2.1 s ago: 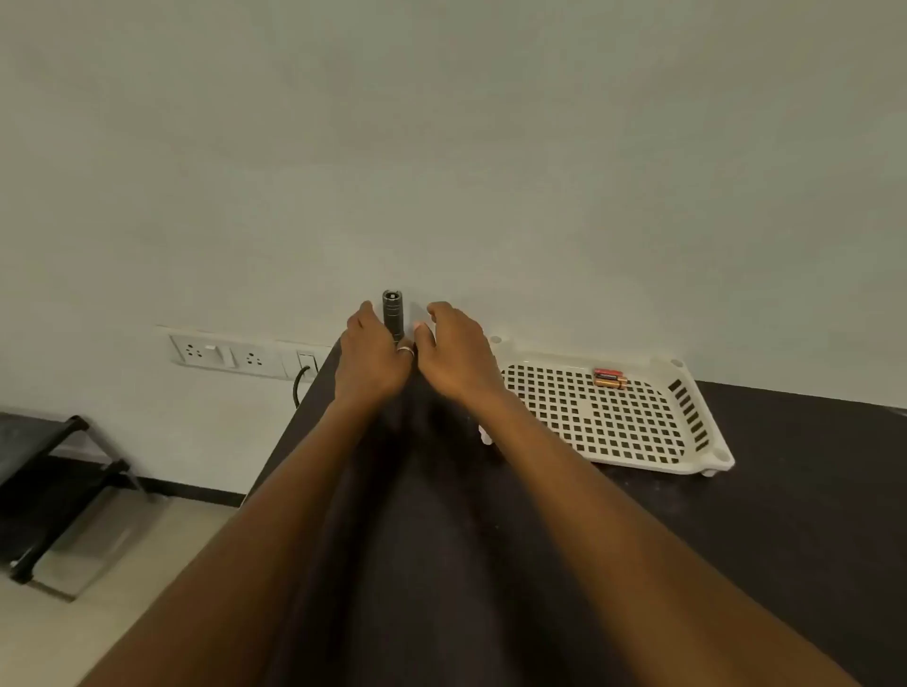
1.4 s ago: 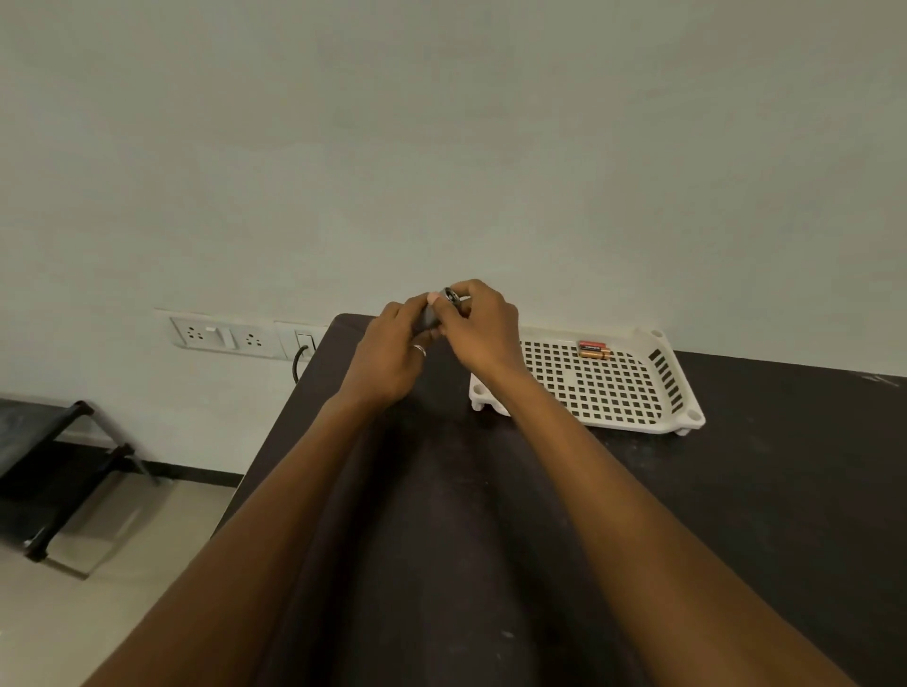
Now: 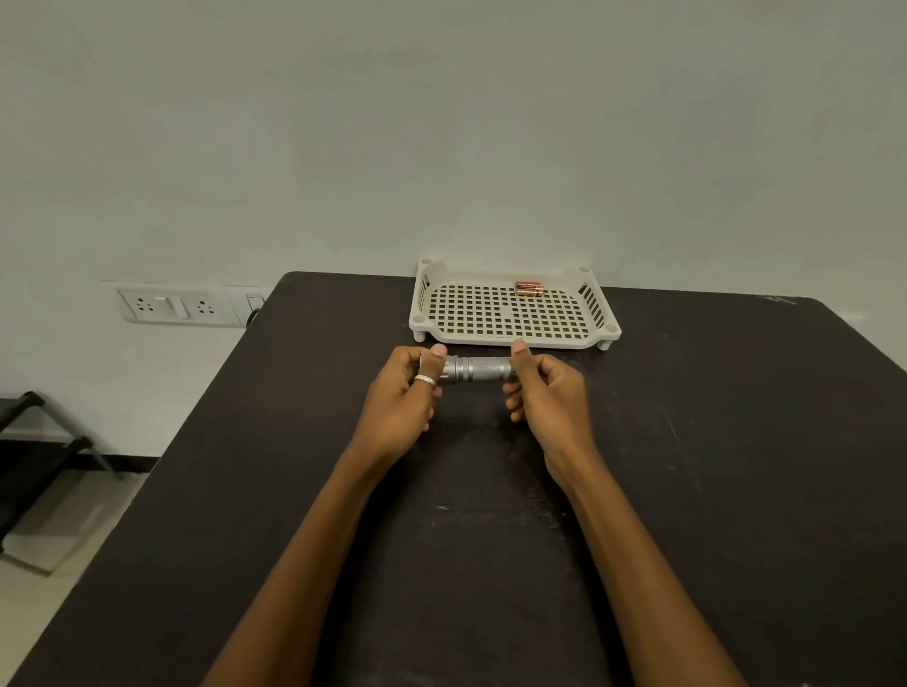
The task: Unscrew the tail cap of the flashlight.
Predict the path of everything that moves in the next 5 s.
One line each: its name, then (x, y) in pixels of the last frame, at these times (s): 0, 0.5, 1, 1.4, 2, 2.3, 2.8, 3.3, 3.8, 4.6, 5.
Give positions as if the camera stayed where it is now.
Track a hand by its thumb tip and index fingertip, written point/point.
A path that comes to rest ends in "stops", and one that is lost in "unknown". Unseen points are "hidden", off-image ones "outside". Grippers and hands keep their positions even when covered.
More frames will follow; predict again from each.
silver flashlight tail cap: (514, 368) (511, 369) (507, 370) (504, 371) stops
left hand: (439, 343)/(443, 361) (435, 345)/(443, 374) (431, 341)/(441, 369) (428, 340)/(439, 366) (416, 340)/(428, 360) (419, 340)/(431, 361) (415, 342)/(427, 359) stops
right hand: (518, 340)/(505, 373) (513, 345)/(502, 375) (509, 345)/(504, 367) (506, 351)/(499, 367) (492, 371)/(494, 350) (498, 355)/(492, 370) (496, 360)/(491, 359) (496, 376)/(495, 354) (490, 369)/(488, 354) (494, 371)/(488, 360) (496, 376)/(493, 355)

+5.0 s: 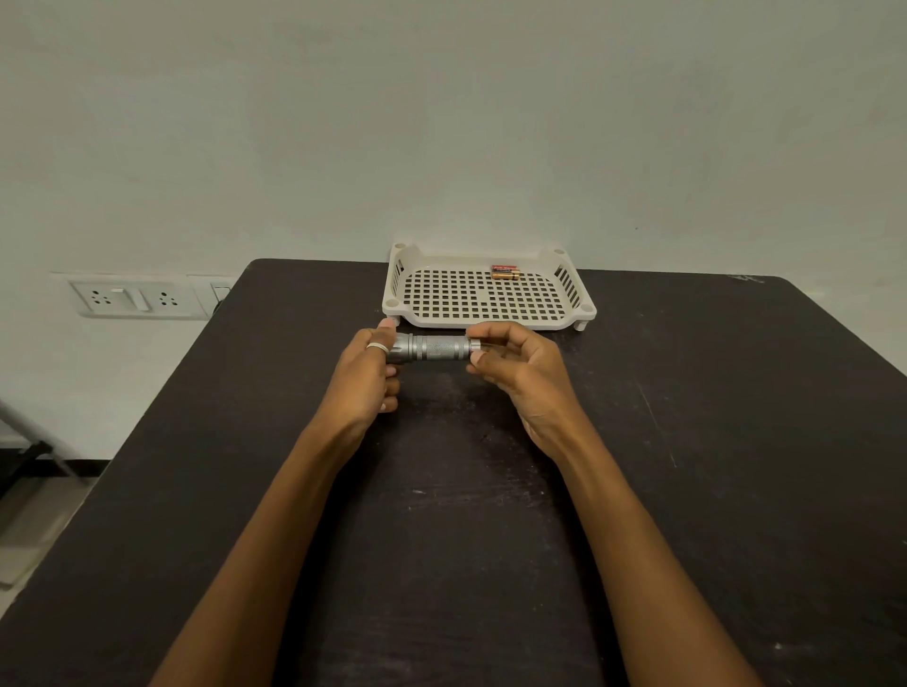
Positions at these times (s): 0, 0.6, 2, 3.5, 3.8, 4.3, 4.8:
silver flashlight body: (428, 347) (427, 348) (427, 349) (419, 343) (428, 343) (429, 318) (442, 341)
silver flashlight tail cap: (475, 346) (475, 345) (475, 352) (480, 377) stops
left hand: (388, 328)/(401, 339) (387, 326)/(400, 337) (389, 327)/(403, 333) (382, 321)/(395, 339) (392, 320)/(405, 337) (401, 297)/(412, 288) (439, 368)/(434, 329)
right hand: (472, 356)/(469, 334) (470, 352)/(467, 334) (473, 338)/(465, 350) (462, 387)/(476, 339) (482, 327)/(472, 328) (471, 352)/(456, 337) (488, 325)/(484, 312)

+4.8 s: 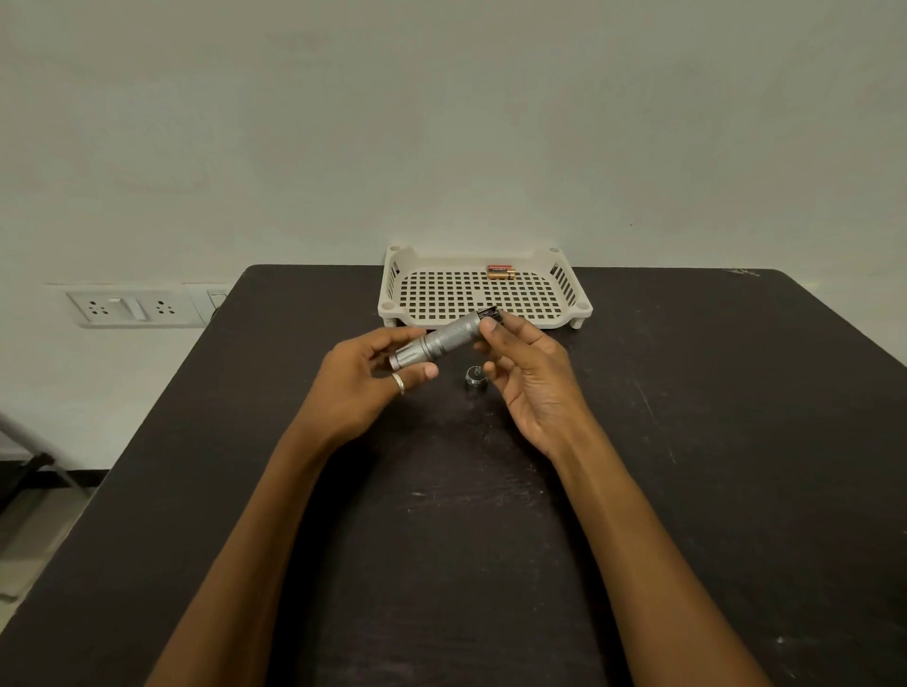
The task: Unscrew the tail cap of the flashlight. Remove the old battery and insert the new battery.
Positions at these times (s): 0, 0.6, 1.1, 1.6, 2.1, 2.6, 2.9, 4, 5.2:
silver flashlight body: (437, 343) (421, 350) (379, 333) stops
black battery holder: (488, 316) (474, 311) (492, 314) (482, 327) (461, 343) (457, 345) (459, 345) (456, 350) (447, 345)
black and copper battery: hidden (467, 314) (487, 315) (477, 329) (460, 349) (458, 349) (459, 352) (463, 362) (489, 377)
left hand: (435, 370)/(430, 331) (424, 368)/(416, 336) (399, 364)/(380, 343) (454, 350)/(437, 336) (450, 340)/(467, 351) (446, 344)/(455, 356) (448, 346)/(453, 360) (445, 345)/(453, 361) (430, 340)/(444, 342)
right hand: (483, 326)/(479, 312) (487, 314)/(488, 298) (499, 316)/(499, 301) (492, 321)/(483, 309) (473, 336)/(470, 315) (455, 366)/(464, 313) (456, 368)/(471, 311) (451, 373)/(452, 333) (500, 333)/(495, 347)

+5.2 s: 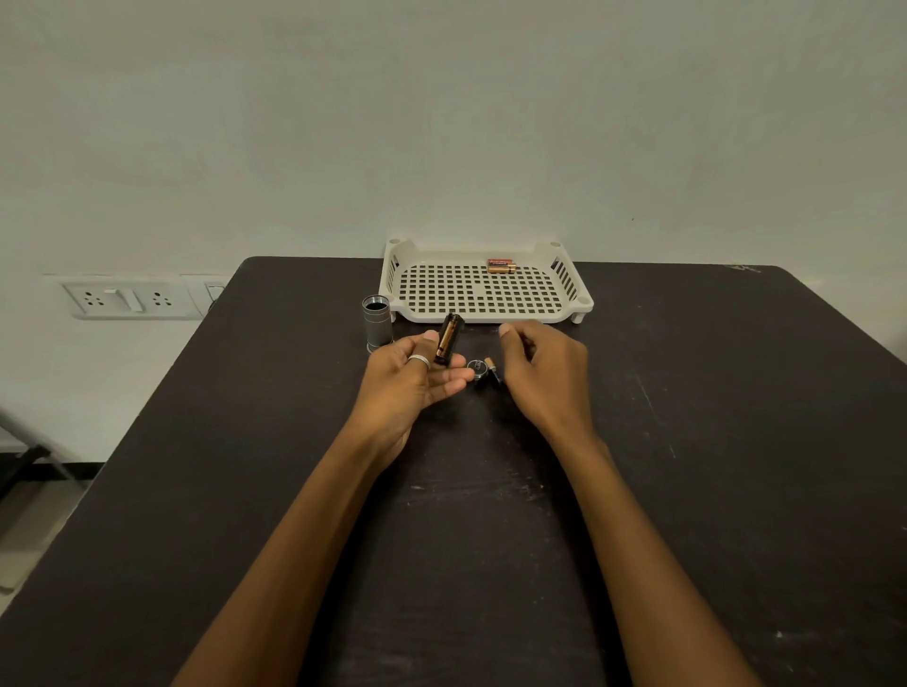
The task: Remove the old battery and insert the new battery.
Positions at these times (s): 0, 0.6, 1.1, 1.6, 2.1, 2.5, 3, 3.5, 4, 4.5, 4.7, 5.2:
orange battery: (446, 337) (458, 345) (456, 347) (455, 340) (521, 338) (509, 353) (496, 370) stops
left hand: (431, 334)/(445, 335) (445, 335)/(467, 345) (445, 339)/(469, 352) (440, 337)/(468, 343) (436, 336)/(455, 342) (434, 336)/(454, 341) (435, 336)/(456, 343) (436, 336)/(463, 335) (446, 336)/(469, 340) (447, 337)/(471, 347) (451, 340)/(474, 347) (455, 345)/(476, 354)
right hand: (501, 327)/(496, 341) (442, 368)/(461, 311) (441, 375)/(466, 329) (451, 355)/(468, 331) (524, 329)/(535, 311) (512, 354)/(522, 341) (512, 352)/(500, 352) (436, 375)/(454, 313) (443, 369)/(465, 316) (447, 369)/(465, 327) (470, 365)/(468, 331) (464, 369)/(471, 326)

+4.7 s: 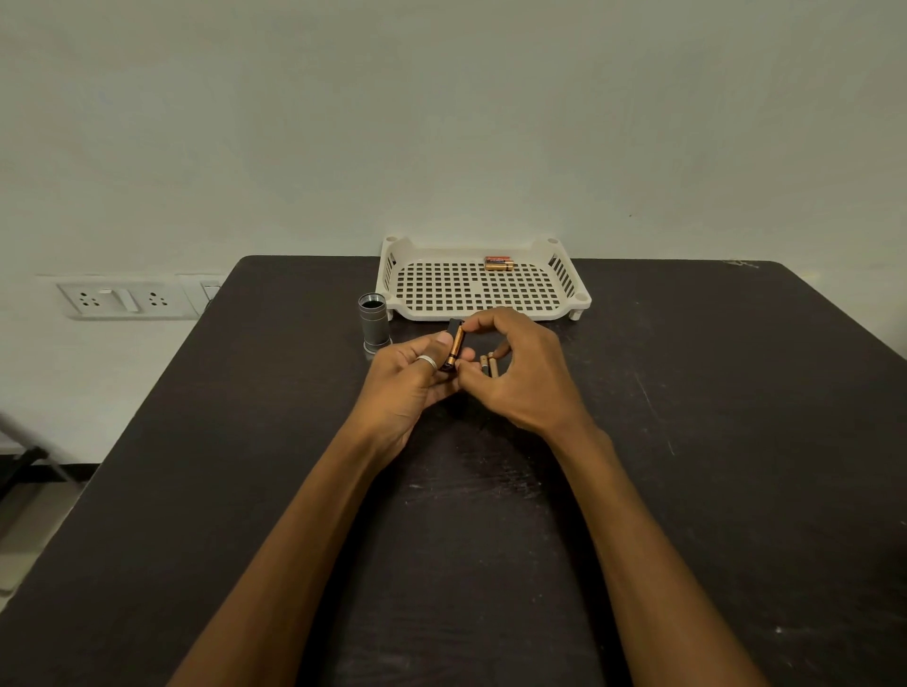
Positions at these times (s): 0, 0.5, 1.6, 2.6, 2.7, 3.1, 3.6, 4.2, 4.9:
orange battery: (456, 344) (461, 346) (456, 348) (489, 362) (492, 363) (502, 368) (563, 365) stops
orange and gold battery: (497, 266) (497, 266) (497, 266) (497, 266) (497, 266) (497, 266) (497, 266) (491, 264) (485, 246)
left hand: (448, 337)/(471, 344) (452, 342)/(473, 351) (445, 339)/(468, 349) (443, 336)/(462, 348) (444, 337)/(462, 349) (442, 336)/(459, 345) (435, 331)/(449, 333) (433, 331)/(448, 326) (432, 329)/(451, 326)
right hand: (467, 362)/(465, 328) (460, 367)/(468, 323) (452, 373)/(455, 329) (521, 333)/(528, 354) (512, 336)/(520, 353) (511, 337)/(506, 351) (521, 269)/(508, 272) (508, 275)/(494, 260) (504, 253)/(485, 240)

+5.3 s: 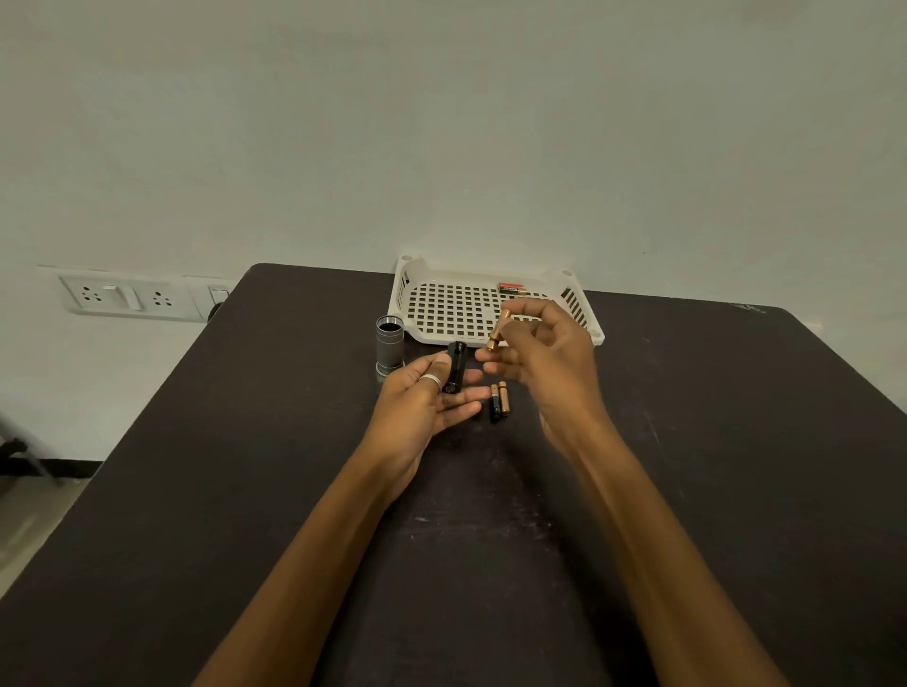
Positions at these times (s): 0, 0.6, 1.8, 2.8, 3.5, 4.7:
orange and gold battery: (497, 330) hidden (463, 358) hidden (462, 363) (462, 358)
left hand: (446, 356)/(467, 353) (446, 356)/(463, 344) (463, 367)/(478, 360) (462, 366)/(485, 362) (452, 365)/(471, 363) (454, 363)/(472, 359)
right hand: (502, 327)/(499, 308) (457, 368)/(451, 357) (457, 386)/(469, 326) (466, 394)/(476, 320) (528, 300)/(516, 289) (524, 299)/(518, 295)

